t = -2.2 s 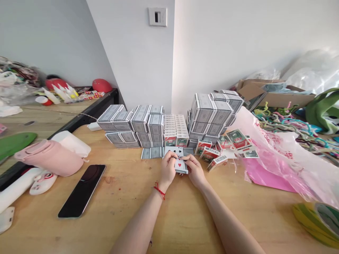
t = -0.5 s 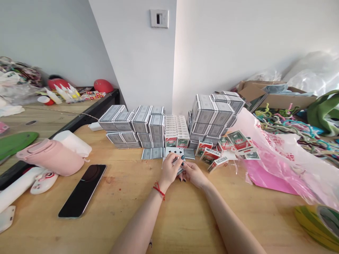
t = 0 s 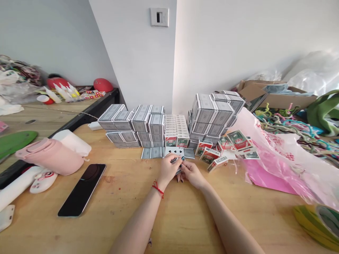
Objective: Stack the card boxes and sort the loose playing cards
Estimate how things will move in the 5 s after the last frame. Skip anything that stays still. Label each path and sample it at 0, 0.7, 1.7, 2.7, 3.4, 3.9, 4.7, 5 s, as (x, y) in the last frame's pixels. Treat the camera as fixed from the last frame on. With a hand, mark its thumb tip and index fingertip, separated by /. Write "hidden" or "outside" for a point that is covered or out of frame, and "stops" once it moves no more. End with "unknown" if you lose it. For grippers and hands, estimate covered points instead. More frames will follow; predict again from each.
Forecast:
left hand: (181, 159)/(181, 161) (180, 159)/(181, 163) (180, 157)/(182, 160) (181, 159)/(180, 162) (174, 153)/(177, 161) (175, 154)/(175, 162) (181, 158)/(178, 167) (181, 159)/(180, 166)
right hand: (179, 164)/(177, 169) (179, 165)/(176, 169) (179, 166)/(177, 168) (180, 163)/(179, 166) (179, 163)/(178, 168) (180, 162)/(180, 165) (184, 160)/(182, 165) (185, 159)/(184, 166)

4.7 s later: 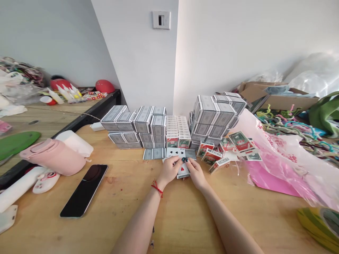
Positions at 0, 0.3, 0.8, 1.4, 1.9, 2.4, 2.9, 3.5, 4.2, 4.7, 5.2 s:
left hand: (183, 159)/(179, 168) (183, 160)/(181, 167) (180, 156)/(176, 164) (181, 158)/(177, 166) (178, 157)/(177, 164) (180, 159)/(181, 162) (183, 160)/(182, 162) (179, 158)/(180, 161) (177, 156)/(176, 163) (180, 157)/(179, 163) (180, 159)/(179, 166)

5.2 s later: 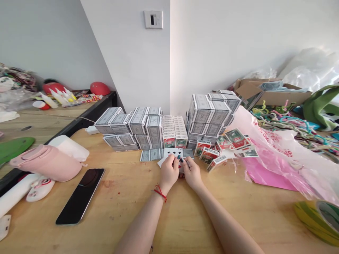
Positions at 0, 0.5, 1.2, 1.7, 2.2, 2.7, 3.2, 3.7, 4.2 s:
bunch of playing cards with red hearts and grey backs: (180, 165) (181, 165) (181, 158) (181, 164) (181, 165) (182, 165) (182, 164) (183, 165) (179, 161)
left hand: (177, 159)/(176, 167) (178, 160)/(177, 167) (176, 158)/(177, 155) (178, 161)/(181, 164) (179, 160)/(180, 165) (179, 159)/(179, 164) (178, 159)/(177, 163) (179, 159)/(177, 167) (172, 156)/(174, 154)
right hand: (182, 161)/(183, 167) (185, 159)/(186, 166) (187, 158)/(186, 159) (185, 160)/(185, 156) (184, 161)/(184, 161) (187, 160)/(186, 164) (188, 158)/(187, 164) (186, 159)/(188, 166) (186, 158)/(180, 157)

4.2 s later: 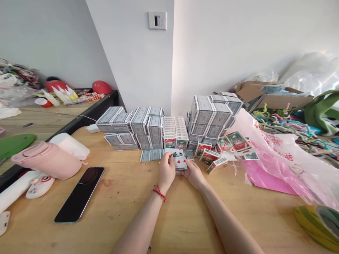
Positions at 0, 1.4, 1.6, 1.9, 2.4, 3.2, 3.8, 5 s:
bunch of playing cards with red hearts and grey backs: (180, 162) (181, 158) (182, 158) (182, 157) (184, 161) stops
left hand: (173, 157)/(175, 155) (176, 158)/(175, 156) (175, 158)/(175, 156) (177, 159)/(177, 157) (184, 167)/(185, 163) (187, 168)/(184, 166) (182, 168)/(182, 166) (184, 170)/(183, 170)
right hand: (186, 159)/(180, 158) (183, 161)/(184, 160) (184, 160)/(183, 158) (189, 157)/(187, 155) (191, 156)/(190, 154) (189, 157)/(190, 150) (190, 158)/(194, 152) (190, 158)/(189, 158)

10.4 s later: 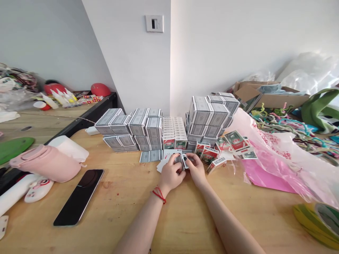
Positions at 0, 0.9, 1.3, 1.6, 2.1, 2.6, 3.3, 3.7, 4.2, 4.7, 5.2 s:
left hand: (181, 171)/(181, 175) (182, 172)/(181, 175) (182, 172)/(181, 175) (182, 172)/(181, 174) (182, 171)/(181, 174) (182, 171)/(181, 174) (182, 170)/(183, 172) (183, 172)/(186, 173) (179, 163)/(181, 164) (180, 160)/(182, 158) (181, 161)/(182, 158)
right hand: (186, 159)/(186, 156) (187, 159)/(187, 155) (186, 159)/(187, 155) (185, 161)/(186, 156) (185, 161)/(185, 157) (185, 160)/(185, 157) (184, 162)/(183, 155) (184, 162)/(183, 155) (184, 164)/(189, 150) (182, 167)/(186, 150) (181, 166)/(188, 149)

